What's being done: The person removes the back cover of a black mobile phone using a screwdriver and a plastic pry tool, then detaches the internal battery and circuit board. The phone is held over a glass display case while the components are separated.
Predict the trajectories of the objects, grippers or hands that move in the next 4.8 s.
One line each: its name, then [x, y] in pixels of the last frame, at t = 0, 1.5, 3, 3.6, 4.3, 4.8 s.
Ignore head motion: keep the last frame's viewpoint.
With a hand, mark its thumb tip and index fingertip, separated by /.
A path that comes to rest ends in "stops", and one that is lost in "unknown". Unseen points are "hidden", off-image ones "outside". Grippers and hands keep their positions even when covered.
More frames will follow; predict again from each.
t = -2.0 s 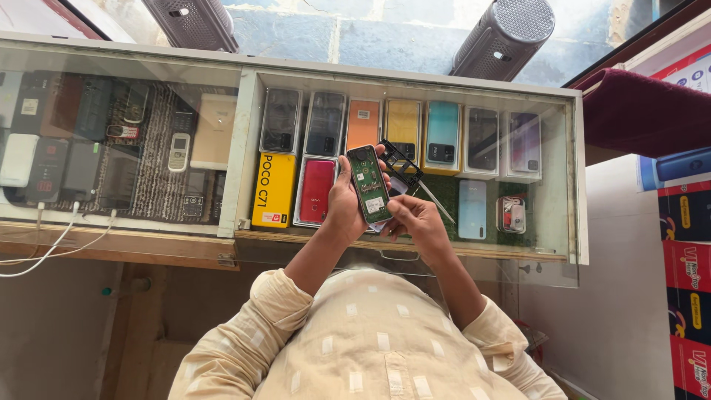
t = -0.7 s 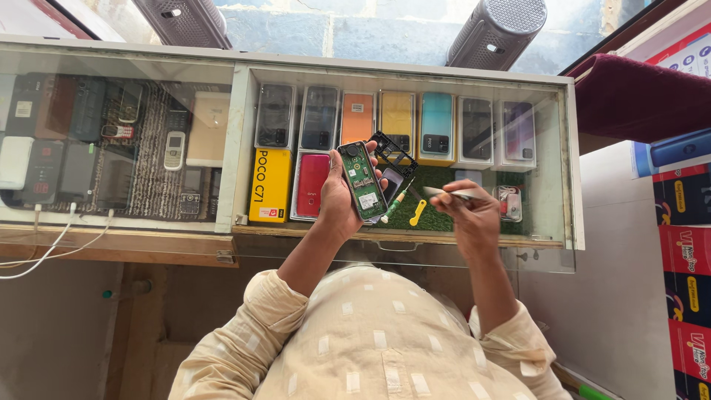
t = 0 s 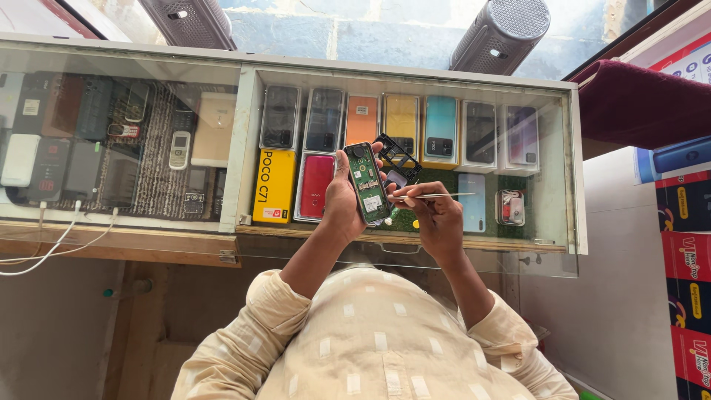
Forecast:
green phone circuit board with screen: [367, 183] [370, 179] hidden [394, 180] [387, 185] [385, 178]
phone front housing with keypad: [367, 186] [370, 181] [375, 189] [367, 195] [330, 172] [330, 178]
metal tweezers: [434, 196] [422, 217] [434, 203] [436, 207] [438, 211] [426, 222]
white keypad dome sheet: hidden hidden hidden [406, 180] [405, 191] [398, 193]
left hand: [336, 151]/[376, 144] [338, 147]/[383, 139] [368, 171]/[358, 155] [355, 176]/[361, 161] [339, 170]/[324, 150] [365, 175]/[380, 153]
right hand: [409, 197]/[409, 193] [391, 212]/[392, 210] [414, 200]/[415, 200] [423, 179]/[425, 178] [425, 188]/[424, 197] [418, 198]/[418, 208]

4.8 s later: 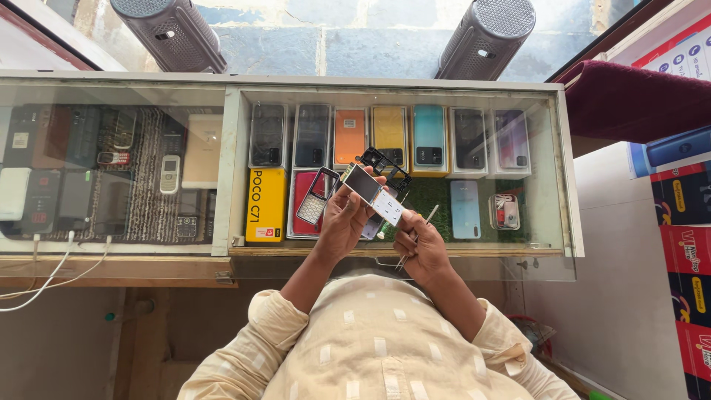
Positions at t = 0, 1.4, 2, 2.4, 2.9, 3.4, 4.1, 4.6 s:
green phone circuit board with screen: [373, 194] [391, 243] [386, 239] [376, 228] [383, 227] [387, 229] [384, 234] [373, 225]
metal tweezers: [418, 236] [448, 220] stops
white keypad dome sheet: [388, 208] [391, 256] [382, 261] [376, 248] [382, 247] [386, 248] [381, 254] [372, 245]
left hand: [352, 193]/[367, 169] [375, 215]/[398, 216] [372, 217]/[406, 216] [357, 206]/[389, 204] [365, 206]/[389, 211] [369, 207]/[395, 212] [368, 212]/[399, 211] [355, 202]/[386, 204]
right hand: [409, 211]/[409, 221] [360, 185]/[365, 166] [399, 145]/[389, 145] [395, 188]/[386, 182] [399, 194]/[392, 187] [389, 182]/[388, 184] [388, 180]/[397, 151] [379, 208]/[388, 178]

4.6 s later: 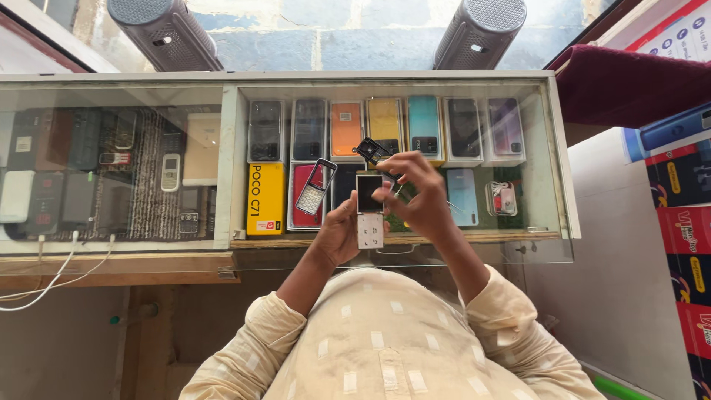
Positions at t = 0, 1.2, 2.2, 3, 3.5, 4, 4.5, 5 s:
green phone circuit board with screen: [370, 210] [366, 183] [373, 190] [380, 198] [367, 187] [369, 185] [382, 185] [378, 215]
white keypad dome sheet: [370, 230] hidden hidden [380, 218] [374, 204] [378, 200] [399, 190] [394, 202]
left hand: [352, 189]/[383, 190] [343, 163]/[378, 153] [346, 171]/[389, 160] [357, 180]/[389, 179] [342, 171]/[369, 156] [343, 171]/[369, 158] [322, 173]/[368, 165] [364, 196]/[384, 210]
right hand: [375, 193]/[383, 162] [383, 224]/[387, 216] [389, 227]/[389, 216] [395, 178]/[399, 166] [389, 197]/[389, 189] [395, 194]/[395, 187] [416, 181]/[408, 176] [394, 187]/[389, 185]

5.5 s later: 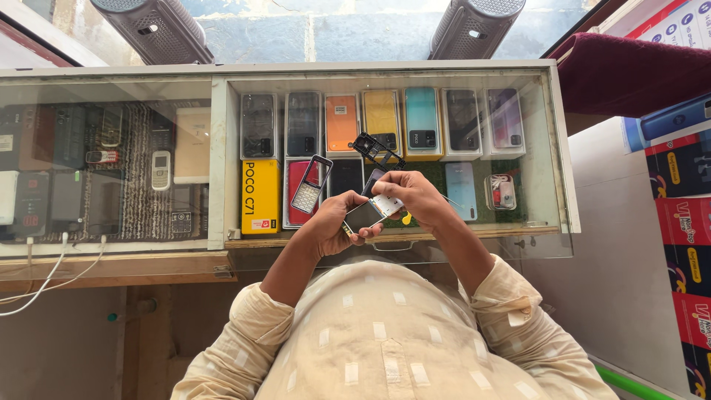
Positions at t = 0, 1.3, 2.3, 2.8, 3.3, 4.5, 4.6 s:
green phone circuit board with screen: [372, 213] [374, 201] [378, 204] [378, 201] stops
white keypad dome sheet: [388, 203] [389, 188] [390, 189] [386, 184] stops
left hand: [362, 197]/[380, 214] [356, 190]/[378, 203] [361, 193]/[386, 207] [364, 193]/[385, 210] [370, 197]/[391, 212] [368, 199]/[390, 200] [369, 198]/[391, 201]
right hand: [377, 185]/[376, 192] [414, 183]/[411, 177] [412, 180]/[411, 174] [405, 179]/[404, 172] [405, 177]/[405, 172] [397, 170]/[397, 172] [398, 170]/[399, 172]

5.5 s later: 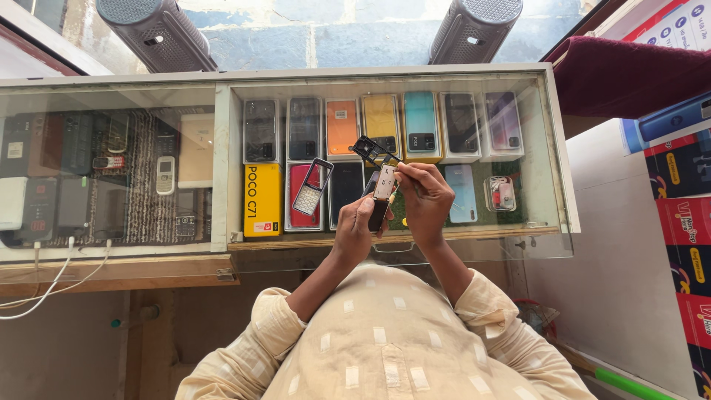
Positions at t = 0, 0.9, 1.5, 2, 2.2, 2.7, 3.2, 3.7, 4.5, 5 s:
green phone circuit board with screen: [381, 199] [383, 195] [380, 195] [377, 193] [376, 192] [365, 192] [358, 191] [371, 199] [404, 230] [476, 351]
white keypad dome sheet: [386, 182] [386, 179] [385, 179] [378, 183] [379, 189] [400, 176] [415, 201] [404, 200] stops
left hand: [367, 197]/[393, 199] [369, 192]/[395, 196] [366, 189]/[391, 205] [360, 187]/[385, 203] [359, 187]/[384, 202] [349, 184]/[381, 186] [342, 185]/[374, 183] [356, 193]/[387, 192] [388, 219]/[418, 228] [465, 360]/[471, 350]
right hand: [397, 174]/[401, 164] [402, 174]/[404, 177] [392, 173]/[401, 160] [387, 183]/[392, 185] [390, 187]/[396, 189] [414, 173]/[419, 174] [419, 204]/[421, 203] [406, 204]/[411, 201] [436, 199]/[435, 198] unknown

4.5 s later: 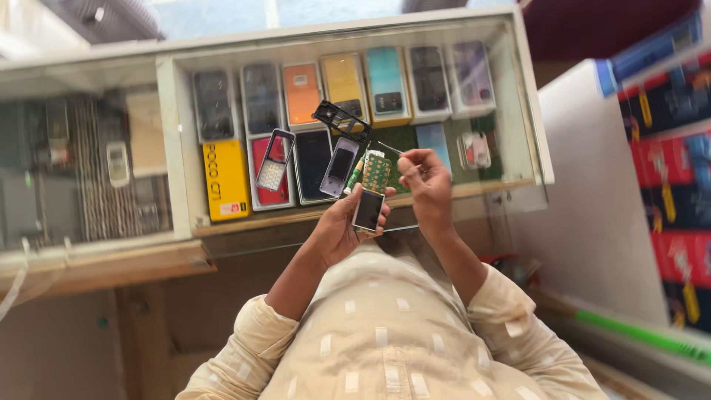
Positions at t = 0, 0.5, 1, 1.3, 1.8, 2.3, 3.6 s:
green phone circuit board with screen: [372, 192] [450, 306] outside outside outside outside [349, 298]
left hand: [354, 183]/[387, 190] [439, 316]/[446, 305] outside outside outside outside [348, 302]/[349, 295]

